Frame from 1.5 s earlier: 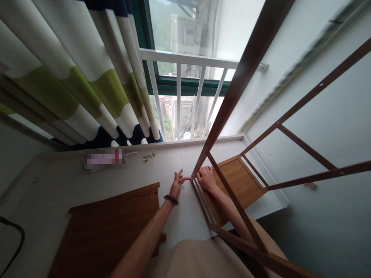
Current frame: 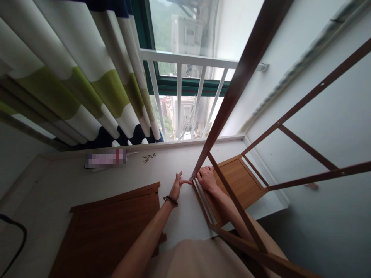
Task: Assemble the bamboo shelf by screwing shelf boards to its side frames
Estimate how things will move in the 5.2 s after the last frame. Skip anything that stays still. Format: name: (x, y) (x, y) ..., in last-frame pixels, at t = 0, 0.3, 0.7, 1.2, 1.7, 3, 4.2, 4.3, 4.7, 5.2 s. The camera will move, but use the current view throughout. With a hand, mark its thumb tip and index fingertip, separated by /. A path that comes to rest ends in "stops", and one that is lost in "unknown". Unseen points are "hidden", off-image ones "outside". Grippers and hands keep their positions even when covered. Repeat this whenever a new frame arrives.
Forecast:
left hand: (177, 174)/(185, 173) (177, 172)/(186, 174) (175, 168)/(184, 171) (176, 169)/(182, 166) (171, 170)/(176, 169) (178, 172)/(180, 171) (176, 179)/(184, 192) (174, 177)/(184, 189) (177, 178)/(188, 193) (166, 169)/(177, 182)

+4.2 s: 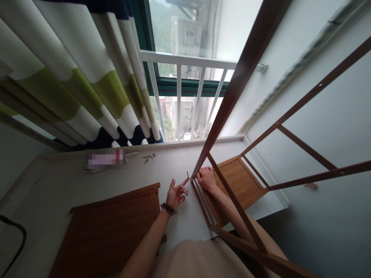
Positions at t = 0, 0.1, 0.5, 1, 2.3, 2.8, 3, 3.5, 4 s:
black hex key: (188, 175) (188, 176) (191, 181) (188, 176) (190, 180) (188, 182) (189, 183) (187, 178) (189, 176)
left hand: (175, 179)/(184, 193) (174, 178)/(184, 190) (177, 178)/(188, 194) (166, 170)/(177, 182) (176, 176)/(185, 179) (183, 182)/(188, 193) (183, 182)/(190, 185) (174, 172)/(184, 175) (175, 174)/(182, 169)

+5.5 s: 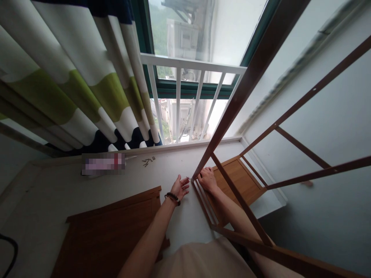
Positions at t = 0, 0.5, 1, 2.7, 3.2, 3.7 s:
left hand: (180, 174)/(190, 178) (182, 180)/(190, 183) (181, 180)/(194, 186) (181, 177)/(187, 175) (180, 174)/(187, 174) (182, 179)/(185, 177)

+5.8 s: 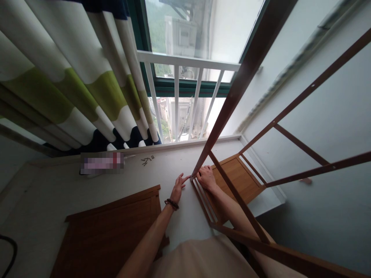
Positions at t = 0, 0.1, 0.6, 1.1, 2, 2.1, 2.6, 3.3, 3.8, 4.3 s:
black hex key: (190, 178) (189, 177) (189, 179) (186, 171) (186, 170) (186, 171) (187, 170) (176, 183) stops
left hand: (180, 176)/(185, 174) (184, 177)/(189, 176) (195, 182)/(194, 178) (189, 171)/(189, 169) (189, 172)/(189, 172) (189, 172)/(189, 172) (189, 172)/(187, 174) (176, 187)/(176, 180) (182, 204)/(177, 192) (172, 212)/(172, 197)
right hand: (198, 171)/(198, 176) (198, 171)/(198, 175) (204, 186)/(202, 175) (198, 177)/(198, 167) (197, 175)/(197, 166) (196, 174)/(196, 167) (194, 173)/(194, 169) (201, 187)/(202, 176) (202, 191)/(202, 179) (206, 188)/(205, 185)

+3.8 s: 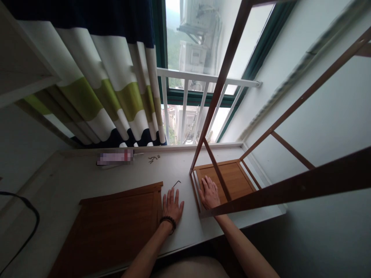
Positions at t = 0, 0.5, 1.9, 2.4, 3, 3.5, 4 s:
bamboo shelf board: (116, 224) (116, 224) (129, 217) (140, 202) (212, 208) (242, 197) (245, 194)
left hand: (181, 203)/(177, 190) (171, 208)/(173, 194) (107, 211)/(85, 218) unknown
right hand: (201, 190)/(202, 179) (205, 187)/(204, 184) (156, 201)/(157, 200) (193, 211)/(188, 203) (267, 204)/(260, 202) (263, 195)/(256, 192) (263, 198)/(257, 193)

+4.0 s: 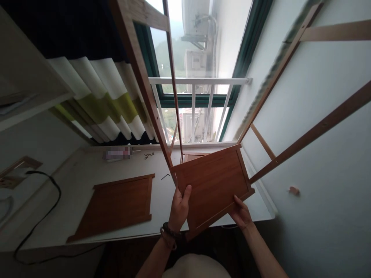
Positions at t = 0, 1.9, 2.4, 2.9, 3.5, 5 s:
bamboo shelf board: (212, 189) (210, 146) (203, 142) (203, 138) stops
left hand: (190, 187)/(189, 178) (166, 162)/(170, 151) (163, 161)/(168, 155) (164, 162)/(168, 154) (149, 140)/(159, 136) (159, 125)/(164, 120)
right hand: (234, 196)/(231, 191) (234, 158)/(238, 156) (231, 155)/(234, 155) (230, 151)/(232, 150) (227, 150)/(229, 149) (223, 148)/(224, 147)

